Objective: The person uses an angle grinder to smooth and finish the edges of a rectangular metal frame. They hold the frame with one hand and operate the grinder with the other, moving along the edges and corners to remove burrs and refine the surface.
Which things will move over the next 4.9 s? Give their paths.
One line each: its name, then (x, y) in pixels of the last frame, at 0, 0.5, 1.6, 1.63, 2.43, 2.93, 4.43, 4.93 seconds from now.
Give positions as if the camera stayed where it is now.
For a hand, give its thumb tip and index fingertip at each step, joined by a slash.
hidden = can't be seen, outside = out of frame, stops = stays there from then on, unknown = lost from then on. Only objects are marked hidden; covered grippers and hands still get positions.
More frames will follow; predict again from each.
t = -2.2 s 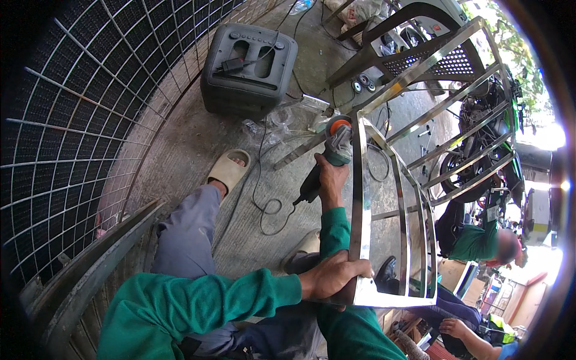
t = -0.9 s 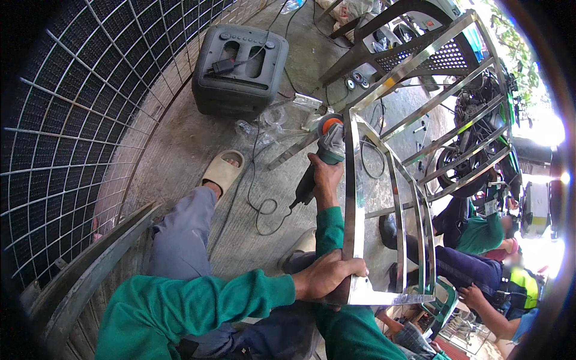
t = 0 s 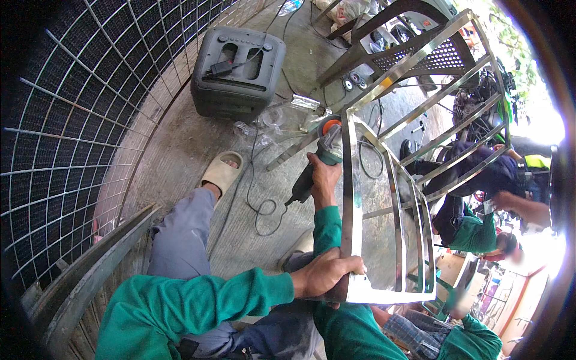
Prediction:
teal angle grinder: hidden (318, 158) (319, 160) (320, 160) (320, 160) (319, 175) (341, 303) (332, 325)
stainless steel chair frame: (399, 165) (398, 164) (399, 165) (400, 166) (399, 166) (420, 203) (376, 201) (360, 164)
left hand: (361, 262)/(360, 280) (363, 261)/(361, 279) (363, 260)/(362, 277) (363, 260)/(363, 276) (361, 262)/(360, 277) (346, 255)/(343, 266) (334, 175)/(305, 183) (307, 119)/(288, 116)

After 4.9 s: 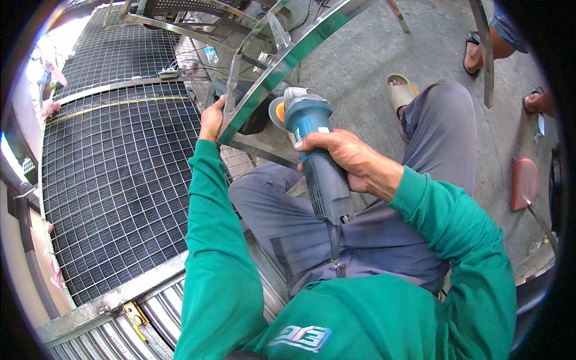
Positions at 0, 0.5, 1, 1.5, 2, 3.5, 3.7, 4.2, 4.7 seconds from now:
teal angle grinder: (316, 151) (296, 162) (306, 171) (294, 171) (285, 171) stops
right hand: (299, 145)/(302, 151) (274, 158)/(279, 161) (283, 170)/(289, 171) (271, 170)/(277, 171) (263, 166)/(267, 170) (261, 164)/(266, 166) (261, 161)/(266, 165) stops

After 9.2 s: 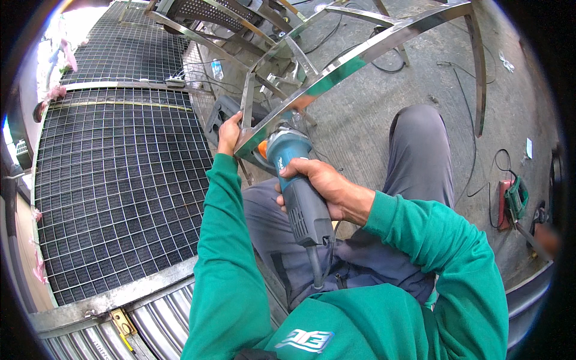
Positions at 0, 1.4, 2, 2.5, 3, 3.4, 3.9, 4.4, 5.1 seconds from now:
teal angle grinder: (298, 184) (299, 181) (299, 182) (298, 181) (297, 181) (298, 183) (300, 186) (305, 190) (334, 199)
left hand: (237, 113)/(249, 116) (241, 115)/(247, 113) (238, 113)/(249, 116) (237, 114)/(245, 115) (238, 114)/(248, 116) (238, 114)/(249, 116) (238, 114)/(249, 116) (239, 114)/(247, 114) (253, 108)/(256, 110)
right hand: (282, 171)/(280, 178) (287, 171)/(285, 179) (284, 170)/(282, 181) (282, 169)/(280, 177) (281, 168)/(279, 176) (283, 173)/(280, 181) (284, 178)/(284, 184) (288, 182)/(288, 185) (335, 226)/(327, 198)

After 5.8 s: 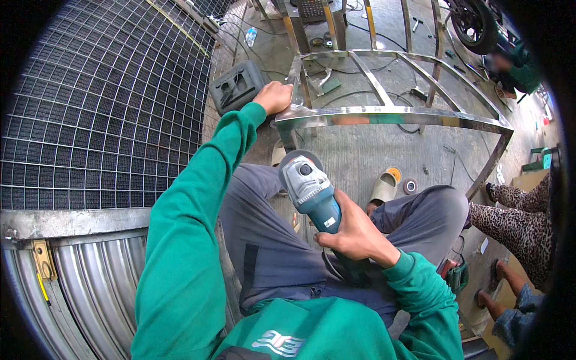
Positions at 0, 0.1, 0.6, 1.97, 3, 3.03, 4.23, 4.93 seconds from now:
teal angle grinder: (322, 209) (324, 207) (319, 208) (321, 206) (326, 190) (325, 189) (322, 185) (322, 183)
left hand: (291, 89)/(288, 93) (291, 89)/(288, 92) (288, 91)/(286, 94) (284, 87)/(277, 94) (277, 86)/(277, 88) (277, 86)/(277, 88) (274, 84)/(275, 93) (276, 87)/(276, 95)
right hand: (322, 234)/(330, 204) (321, 232)/(330, 201) (319, 233)/(328, 202) (320, 231)/(330, 199) (320, 176)/(307, 182) (320, 175)/(309, 182) (318, 171)/(305, 176) (317, 169)/(305, 174)

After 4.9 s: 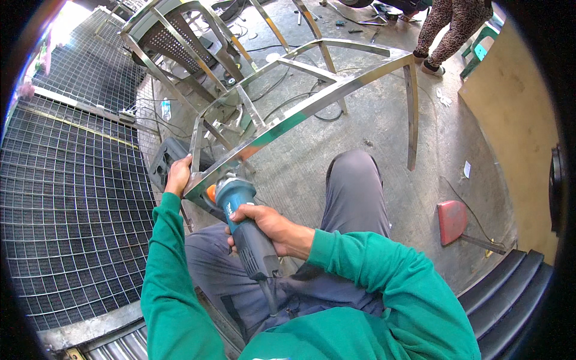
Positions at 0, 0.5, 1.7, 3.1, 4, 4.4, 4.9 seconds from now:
teal angle grinder: (245, 223) (245, 223) (249, 223) (264, 211) (280, 182) (263, 154) (263, 125)
stainless steel chair frame: (254, 106) (255, 105) (258, 104) (260, 103) (224, 115) (204, 118) (216, 103)
left hand: (189, 156)/(194, 161) (190, 155)/(194, 161) (191, 152)/(194, 160) (194, 151)/(198, 160) (272, 208)/(259, 194) (281, 152)/(256, 125) (281, 151)/(264, 128)
right hand: (232, 216)/(230, 223) (233, 215)/(231, 224) (237, 215)/(234, 223) (252, 205)/(251, 210) (277, 203)/(275, 196) (284, 183)/(285, 175) (255, 133)/(260, 126)

